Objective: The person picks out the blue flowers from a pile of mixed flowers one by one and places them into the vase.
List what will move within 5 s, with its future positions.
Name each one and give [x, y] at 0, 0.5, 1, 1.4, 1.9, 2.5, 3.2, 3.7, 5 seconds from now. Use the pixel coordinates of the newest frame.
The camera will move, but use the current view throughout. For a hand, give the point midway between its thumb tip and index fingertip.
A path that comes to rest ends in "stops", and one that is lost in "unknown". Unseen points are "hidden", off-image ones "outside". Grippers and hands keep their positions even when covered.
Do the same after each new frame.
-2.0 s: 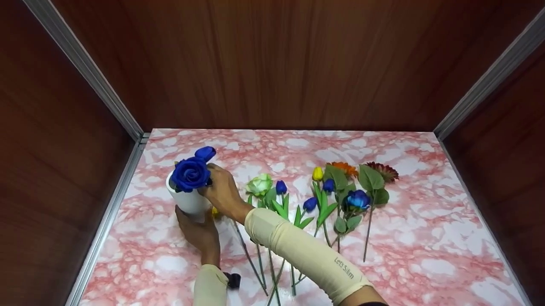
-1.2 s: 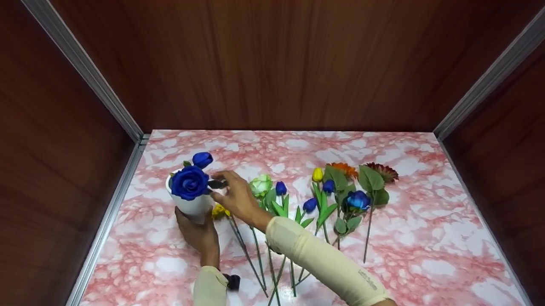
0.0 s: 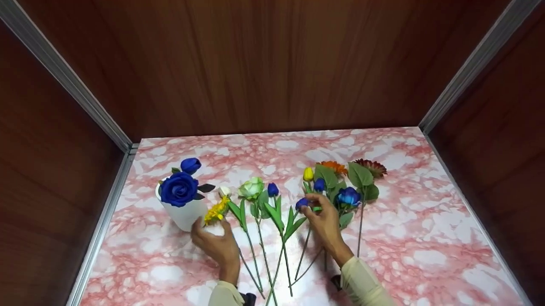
blue rose with teal outer petals: [348, 198] [348, 198] [348, 198] [347, 198] [344, 198] [355, 193] [366, 188] [368, 183] [329, 147]
left hand: [217, 217] [270, 218] [316, 245] [318, 254] [313, 254] [312, 245] [294, 242] [271, 238] [193, 214]
right hand: [308, 198] [344, 207] [352, 217] [343, 218] [345, 219] [349, 205] [357, 196] [358, 192] [315, 156]

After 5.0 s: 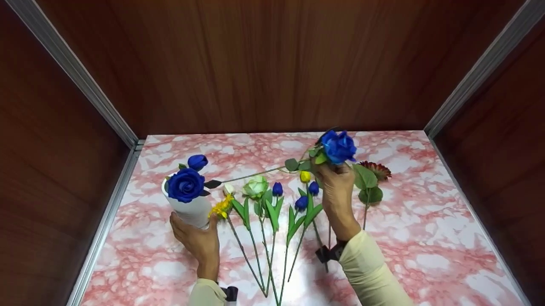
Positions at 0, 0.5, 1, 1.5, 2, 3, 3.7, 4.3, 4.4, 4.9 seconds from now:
blue rose with teal outer petals: [336, 147] [315, 144] [301, 142] [272, 138] [274, 131] [289, 128] [260, 141] [286, 130] [280, 132] [238, 165]
left hand: [198, 210] [193, 203] stops
right hand: [322, 156] [299, 153] [284, 150] [260, 149] [262, 143] [274, 135] [253, 151] [272, 141] [267, 144] [238, 169]

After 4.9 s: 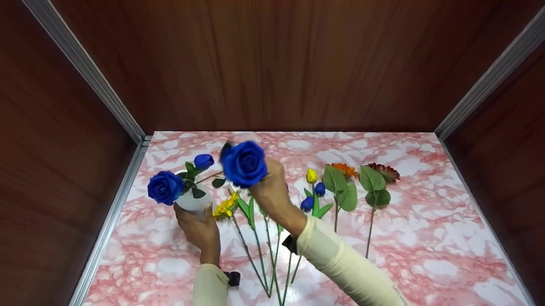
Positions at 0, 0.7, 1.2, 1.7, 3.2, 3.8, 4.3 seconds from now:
blue rose with teal outer petals: [244, 164] [217, 172] [191, 151] [178, 178] [188, 187] stops
left hand: [197, 200] [197, 199] [197, 199] [196, 201] [197, 199] [200, 209] [219, 216]
right hand: [245, 168] [216, 168] [199, 155] [193, 178] [245, 191] [277, 192] [306, 200]

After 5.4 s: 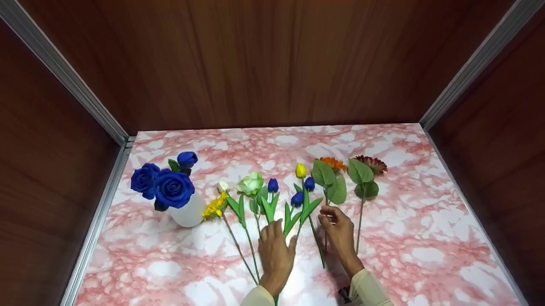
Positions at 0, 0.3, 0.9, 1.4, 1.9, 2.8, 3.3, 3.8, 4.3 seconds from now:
blue tulip: [309, 184] [309, 184] [306, 183] [312, 176] [329, 168] [351, 158] [324, 145] [293, 139] [267, 143]
left hand: [292, 224] [301, 231] [298, 237] [301, 228] [296, 222] [208, 218] [188, 204] stops
right hand: [325, 208] [323, 207] [311, 207] [313, 197] [317, 183] [329, 162] [302, 149] [269, 145] [244, 148]

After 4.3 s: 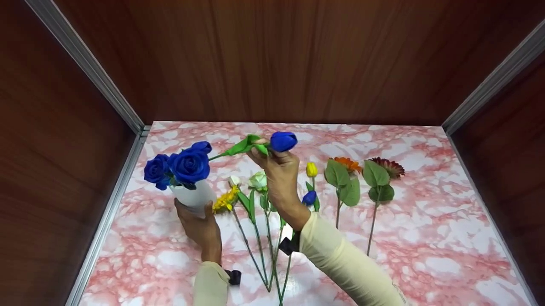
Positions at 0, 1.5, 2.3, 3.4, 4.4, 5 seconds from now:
blue tulip: [284, 141] [213, 149] [196, 164] [194, 169] stops
left hand: [198, 196] [197, 197] [197, 197] [197, 198] [206, 208] [249, 208]
right hand: [259, 144] [204, 156] [196, 171] [198, 174] [293, 181] [324, 187]

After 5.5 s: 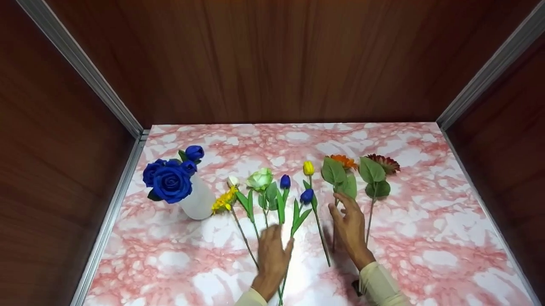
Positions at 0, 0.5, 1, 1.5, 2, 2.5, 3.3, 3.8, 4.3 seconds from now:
blue tulip: [307, 196] [307, 196] [310, 191] [331, 186] [367, 177] [359, 169] [339, 164] [320, 166] [310, 167]
left hand: [291, 228] [295, 246] [296, 243] [301, 237] [276, 226] [200, 212] [197, 192] stops
right hand: [336, 197] [317, 213] [309, 216] [319, 203] [344, 182] [333, 165] [310, 158] [291, 156] [280, 156]

